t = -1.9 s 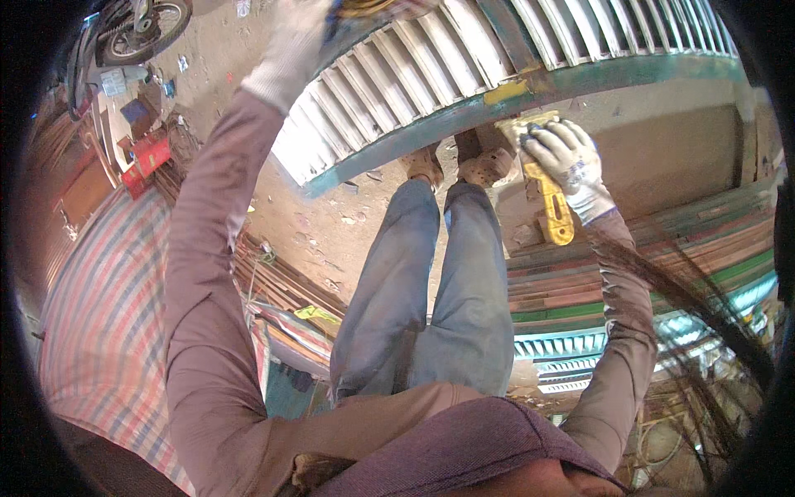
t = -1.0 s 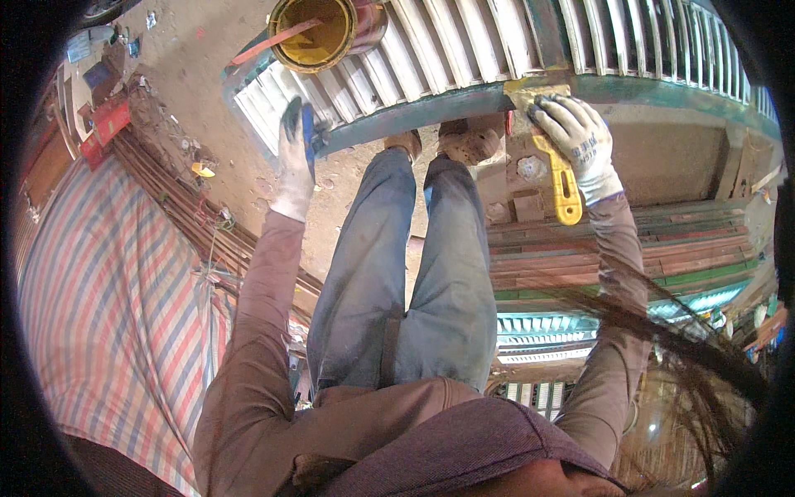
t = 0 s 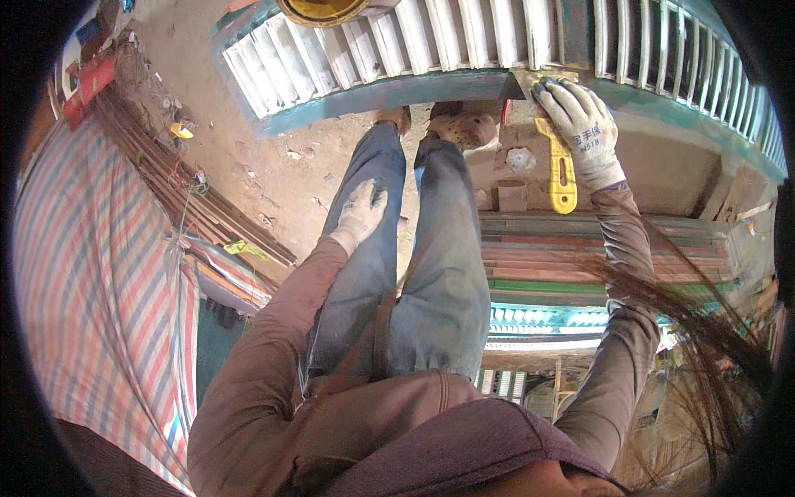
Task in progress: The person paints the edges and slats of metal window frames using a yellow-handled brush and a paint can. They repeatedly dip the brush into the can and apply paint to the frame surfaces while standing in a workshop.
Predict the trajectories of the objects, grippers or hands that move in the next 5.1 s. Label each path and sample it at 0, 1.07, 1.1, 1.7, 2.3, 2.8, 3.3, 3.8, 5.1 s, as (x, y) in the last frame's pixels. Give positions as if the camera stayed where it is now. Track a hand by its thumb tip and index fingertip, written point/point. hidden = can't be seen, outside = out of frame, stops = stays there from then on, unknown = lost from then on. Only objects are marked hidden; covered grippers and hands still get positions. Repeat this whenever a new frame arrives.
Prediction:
yellow-handled putty knife: (555, 140) (511, 146) (505, 144) (514, 137) (508, 148) (496, 148) (513, 130) (498, 145) (432, 29)
orange stirring stick: (244, 4) hidden hidden hidden hidden (277, 5) hidden hidden (238, 35)
left hand: (383, 195)/(371, 181) (348, 206)/(346, 195) (347, 206)/(346, 195) (352, 208)/(351, 197) (310, 11)/outside outside outside outside (220, 52)/(231, 38)
right hand: (552, 117)/(543, 90) (503, 127)/(500, 105) (502, 124)/(499, 102) (525, 123)/(526, 99) (513, 129)/(518, 114) (505, 131)/(512, 111) (516, 114)/(532, 102) (465, 132)/(475, 121) (372, 21)/(403, 2)

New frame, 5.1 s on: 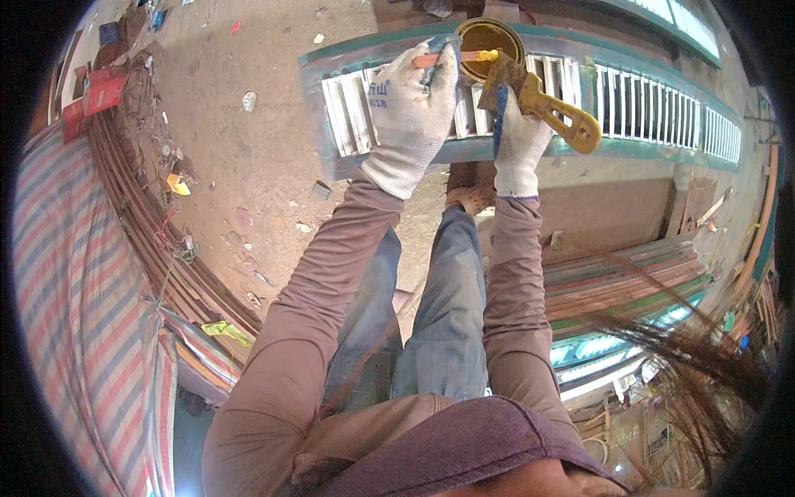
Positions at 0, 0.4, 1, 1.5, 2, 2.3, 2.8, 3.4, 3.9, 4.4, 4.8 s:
yellow-handled putty knife: (538, 102) (543, 180) (522, 179) (556, 179) (497, 184) (431, 189) (375, 231) (407, 209) (335, 205) (341, 199) (340, 207)
orange stirring stick: (453, 57) (413, 44) stops
left hand: (450, 61)/(447, 56) (446, 81)/(393, 43) (316, 102)/(309, 113) (304, 106)/(299, 103) (320, 104)/(309, 111) (324, 106)/(308, 113) (324, 107)/(308, 99) (327, 105)/(309, 98) (341, 103)/(319, 94) (352, 98)/(330, 89) (346, 97)/(336, 91)
right hand: (502, 89)/(516, 81) (519, 168)/(520, 158) (528, 170)/(535, 155) (557, 170)/(563, 154) (503, 176)/(506, 158) (441, 181)/(444, 163) (377, 218)/(381, 202) (412, 198)/(418, 182) (348, 199)/(354, 180) (352, 186)/(351, 168) (348, 195)/(347, 178)

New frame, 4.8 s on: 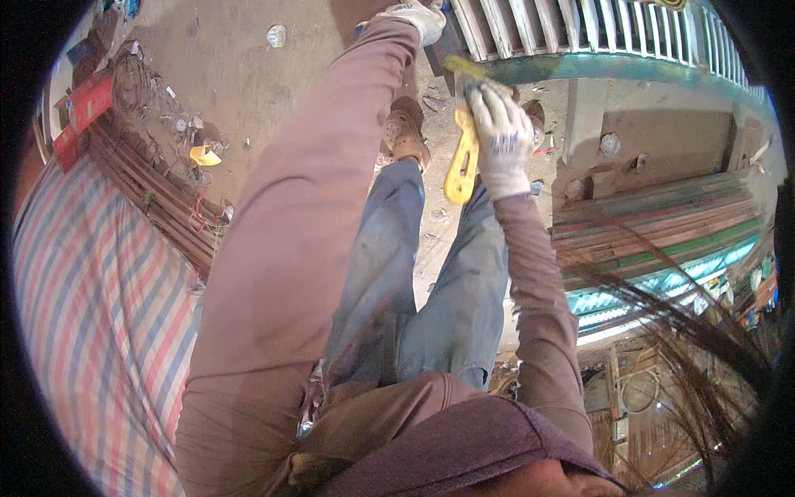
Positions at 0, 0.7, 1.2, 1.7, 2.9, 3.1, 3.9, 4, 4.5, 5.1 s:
yellow-handled putty knife: (468, 132) (440, 160) (527, 132) (517, 128) (504, 129) (485, 127) (486, 123) (469, 143) (492, 104) (444, 116)
left hand: (417, 5)/(398, 2) (411, 22)/(405, 5) (392, 33)/(392, 6) (404, 15)/outside (416, 232)/(408, 217) (413, 226)/(403, 214) (407, 220)/(401, 205) (404, 217)/(398, 202) (390, 211)/(386, 198) (323, 158)/(320, 151)
right hand: (477, 115)/(475, 94) (455, 141)/(447, 119) (517, 110)/(512, 101) (485, 123)/(481, 120) (507, 122)/(508, 99) (494, 117)/(489, 94) (491, 115)/(487, 92) (472, 134)/(465, 108) (497, 96)/(501, 70) (449, 97)/(461, 73)

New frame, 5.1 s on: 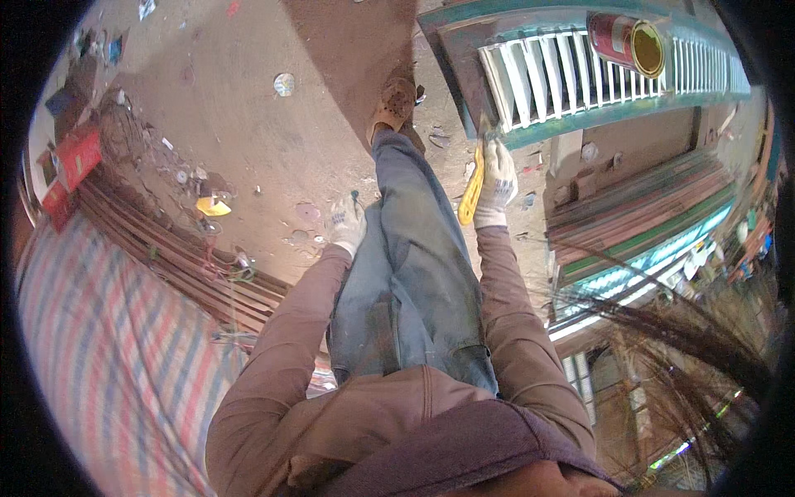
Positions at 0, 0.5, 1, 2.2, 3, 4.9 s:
yellow-handled putty knife: (477, 171) (442, 192) (437, 134) (440, 109) (362, 81) (434, 107)
left hand: (359, 205)/(353, 197) (325, 158)/(317, 138) (286, 152)/(288, 136) (279, 140)/(283, 129) (276, 141)/(281, 129) (276, 97)/(284, 86)
right hand: (478, 154)/(489, 136) (454, 174)/(462, 153) (444, 126)/(470, 117) (439, 105)/(467, 100) (383, 87)/(404, 66) (450, 114)/(466, 112)

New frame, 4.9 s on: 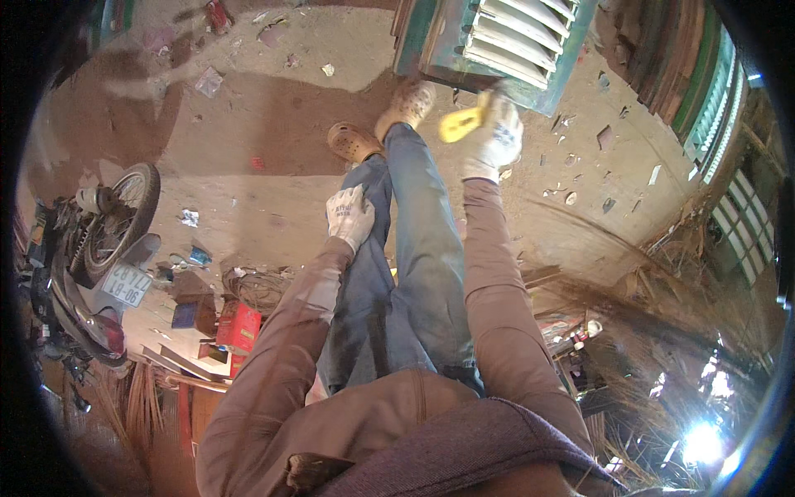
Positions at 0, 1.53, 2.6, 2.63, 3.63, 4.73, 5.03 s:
yellow-handled putty knife: (475, 114) (451, 148) (408, 110) (400, 107) (371, 139) (410, 91) (391, 82)
left hand: (366, 201)/(362, 188) (272, 133)/(274, 115) (251, 130)/(255, 114) (252, 130)/(255, 113) (247, 138)/(254, 120) (240, 137)/(246, 123) (241, 138)/(244, 129)
right hand: (490, 109)/(498, 94) (456, 120)/(464, 108) (417, 102)/(438, 83) (417, 97)/(439, 78) (393, 129)/(406, 105) (426, 78)/(447, 59) (407, 77)/(429, 54)

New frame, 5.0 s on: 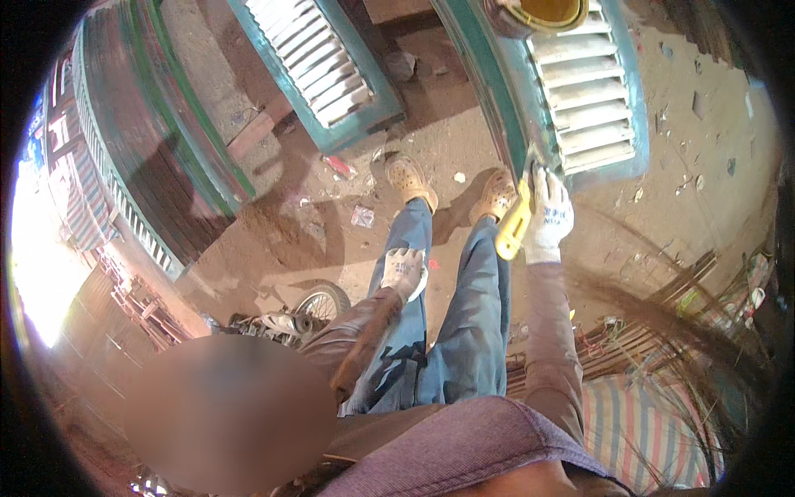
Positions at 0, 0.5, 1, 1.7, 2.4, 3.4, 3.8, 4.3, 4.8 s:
yellow-handled putty knife: (522, 205) (527, 228) (535, 251) (567, 235) (547, 163) (588, 221) (574, 260) (591, 194) (557, 76)
orange stirring stick: hidden (519, 8) (519, 8) outside outside outside outside outside outside
left hand: (420, 267)/(419, 258) (411, 246)/(412, 223) (510, 91)/(465, 22) outside outside outside outside outside outside
right hand: (532, 194)/(539, 168) (530, 221)/(534, 202) (526, 242)/(531, 230) (563, 218)/(560, 218) (553, 167)/(561, 170) (586, 196)/(581, 196) (570, 244)/(566, 236) (568, 174)/(575, 163) (528, 52)/(528, 63)

